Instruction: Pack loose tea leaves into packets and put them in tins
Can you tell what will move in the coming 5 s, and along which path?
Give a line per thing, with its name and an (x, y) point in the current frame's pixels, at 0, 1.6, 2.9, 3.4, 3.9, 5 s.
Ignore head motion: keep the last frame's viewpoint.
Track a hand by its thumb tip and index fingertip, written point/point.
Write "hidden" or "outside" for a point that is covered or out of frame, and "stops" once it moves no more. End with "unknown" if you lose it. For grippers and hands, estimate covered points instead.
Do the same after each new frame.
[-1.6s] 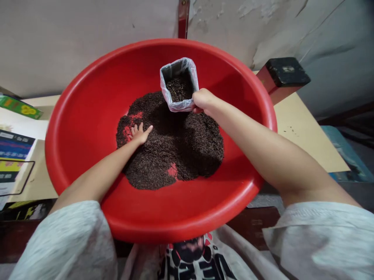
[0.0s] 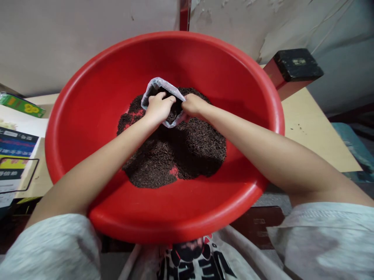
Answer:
red rectangular tea tin: (168, 110) (167, 112) (169, 101) (170, 102) (176, 97) (176, 104)
clear plastic bag: (164, 101) (164, 101) (169, 92) (170, 93) (177, 87) (175, 83)
right hand: (183, 108)/(177, 112) (184, 107)/(179, 109) (188, 98)/(184, 103) (188, 97)/(183, 102) (190, 91)/(186, 96) (190, 87)/(184, 92)

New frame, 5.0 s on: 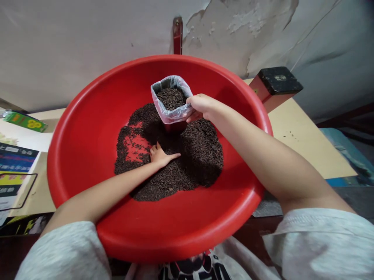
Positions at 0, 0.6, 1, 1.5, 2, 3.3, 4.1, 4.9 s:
red rectangular tea tin: (174, 118) (173, 118) (174, 118) (175, 123) (168, 142) (161, 140) stops
clear plastic bag: (172, 100) (171, 99) (173, 99) (174, 104) (169, 125) (162, 116) (146, 114) (158, 103)
left hand: (177, 153)/(158, 142) (146, 119)/(147, 124) (156, 57)/(158, 67) (179, 72)/(176, 68) (168, 146)/(172, 122) (145, 122)/(144, 121) (140, 122)/(126, 94) (154, 142)/(128, 88)
right hand: (186, 103)/(180, 107) (186, 105)/(179, 108) (186, 105)/(179, 109) (185, 102)/(181, 105) (178, 119)/(186, 119) (173, 97)/(186, 96) (166, 118)/(171, 114) (189, 79)/(185, 72)

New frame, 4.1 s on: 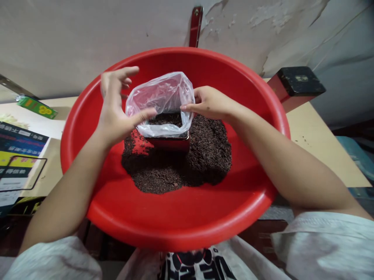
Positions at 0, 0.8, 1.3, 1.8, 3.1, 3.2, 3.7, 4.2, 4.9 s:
red rectangular tea tin: (169, 140) (169, 140) (169, 140) (168, 137) (178, 139) (178, 139) (180, 137) (178, 140) (181, 136)
clear plastic bag: (161, 105) (175, 94) (176, 95) (171, 105) (183, 107) (184, 108) (181, 108) (177, 98) (183, 124)
left hand: (158, 112)/(145, 82) (168, 134)/(146, 77) (169, 123)/(162, 116) unknown
right hand: (180, 111)/(186, 107) (210, 70)/(208, 63) unknown

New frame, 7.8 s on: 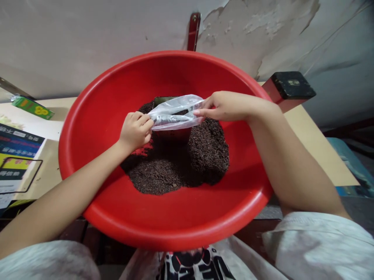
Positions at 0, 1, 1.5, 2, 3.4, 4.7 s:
red rectangular tea tin: (172, 131) (172, 131) (172, 131) (172, 131) (177, 134) (179, 140)
clear plastic bag: (175, 113) (174, 112) (172, 118) (174, 122) (178, 122) (179, 131)
left hand: (151, 129)/(152, 131) (156, 106)/(150, 115) (156, 104)/(162, 109) (154, 118)/(154, 118) (163, 144)/(158, 145) (155, 125)/(151, 130)
right hand: (194, 117)/(204, 118) (184, 94)/(194, 101) (184, 101)/(187, 108) (187, 111)/(192, 118) (191, 127)/(201, 136) (189, 120)/(183, 123)

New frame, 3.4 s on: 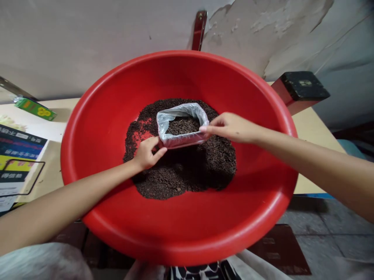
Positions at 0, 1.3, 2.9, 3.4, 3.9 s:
clear plastic bag: (183, 124) (184, 133) (183, 119) (183, 120) (185, 126)
left hand: (167, 148)/(162, 149) (158, 127)/(154, 132) (160, 140)/(154, 141) unknown
right hand: (197, 131)/(207, 140) (194, 122)/(188, 126) (198, 111)/(193, 113) (186, 96)/(192, 113) (191, 84)/(189, 107)

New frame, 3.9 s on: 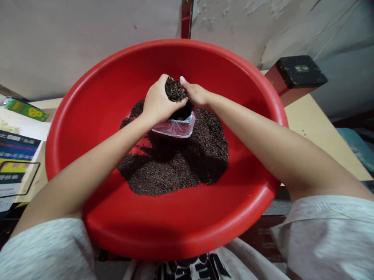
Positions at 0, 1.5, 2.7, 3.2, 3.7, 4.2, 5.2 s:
clear plastic bag: (174, 121) (169, 116) hidden (177, 121) (174, 117) (172, 116) (171, 107)
left hand: (185, 101)/(175, 89) (169, 147)/(153, 138) (189, 98)/(178, 105) (182, 118)/(178, 98) (183, 132)/(183, 109) (174, 125)/(180, 110) (151, 102)/(154, 109)
right hand: (177, 76)/(177, 101) (171, 87)/(184, 101) unknown

